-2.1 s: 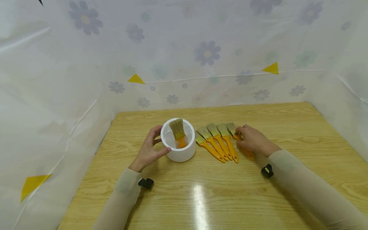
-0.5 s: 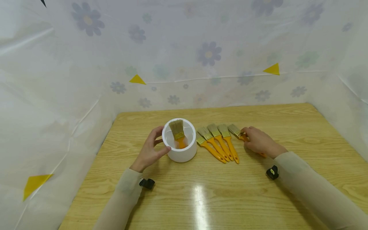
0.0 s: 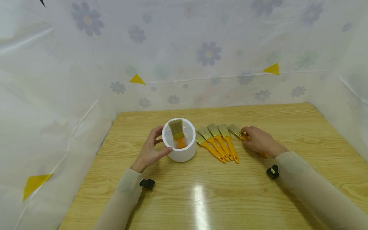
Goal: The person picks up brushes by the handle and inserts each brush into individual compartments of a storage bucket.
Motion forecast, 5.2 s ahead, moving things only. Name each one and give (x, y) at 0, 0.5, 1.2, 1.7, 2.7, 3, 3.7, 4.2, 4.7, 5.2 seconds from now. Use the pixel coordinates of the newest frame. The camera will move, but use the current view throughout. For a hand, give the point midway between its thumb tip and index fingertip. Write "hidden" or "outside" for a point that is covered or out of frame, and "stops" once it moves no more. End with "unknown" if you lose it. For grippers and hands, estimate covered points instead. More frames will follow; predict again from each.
orange-handled paintbrush: (243, 137) (243, 137) (242, 136) (242, 136) (242, 136) (243, 135) (245, 133) (245, 131) (246, 126) (246, 126)
right hand: (244, 137) (243, 136) (242, 136) (243, 136) (243, 136) (243, 136) (244, 133) (244, 131) (245, 125) (244, 125)

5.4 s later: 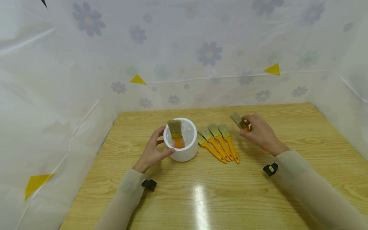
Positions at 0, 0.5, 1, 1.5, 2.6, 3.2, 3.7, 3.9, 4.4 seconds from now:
orange-handled paintbrush: (245, 127) (242, 127) (239, 126) (234, 126) (221, 124) (215, 123) (210, 122) (209, 121) (202, 121)
right hand: (243, 125) (239, 124) (236, 124) (232, 124) (219, 121) (212, 120) (208, 119) (206, 119) (200, 118)

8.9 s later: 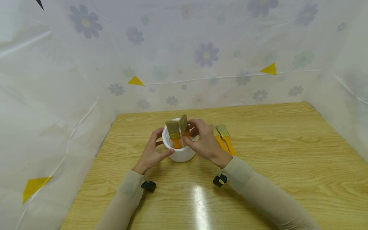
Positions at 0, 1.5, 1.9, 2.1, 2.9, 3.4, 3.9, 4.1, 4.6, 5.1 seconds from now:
right hand: (185, 131) (185, 134) (185, 135) (185, 135) (193, 134) (197, 132) (204, 132) (206, 131) (213, 132) (218, 131)

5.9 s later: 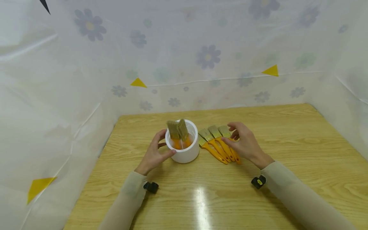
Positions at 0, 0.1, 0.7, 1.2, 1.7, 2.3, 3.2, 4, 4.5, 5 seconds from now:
right hand: (226, 132) (226, 133) (229, 132) (231, 132) (231, 133) (230, 133) (228, 138) (230, 139) stops

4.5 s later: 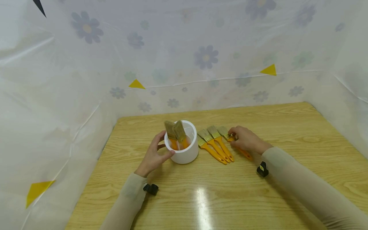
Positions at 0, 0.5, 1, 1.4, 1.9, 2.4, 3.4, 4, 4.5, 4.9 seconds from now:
orange-handled paintbrush: (231, 139) (232, 139) (232, 139) (232, 138) (233, 138) (234, 138) (235, 136) (236, 133) stops

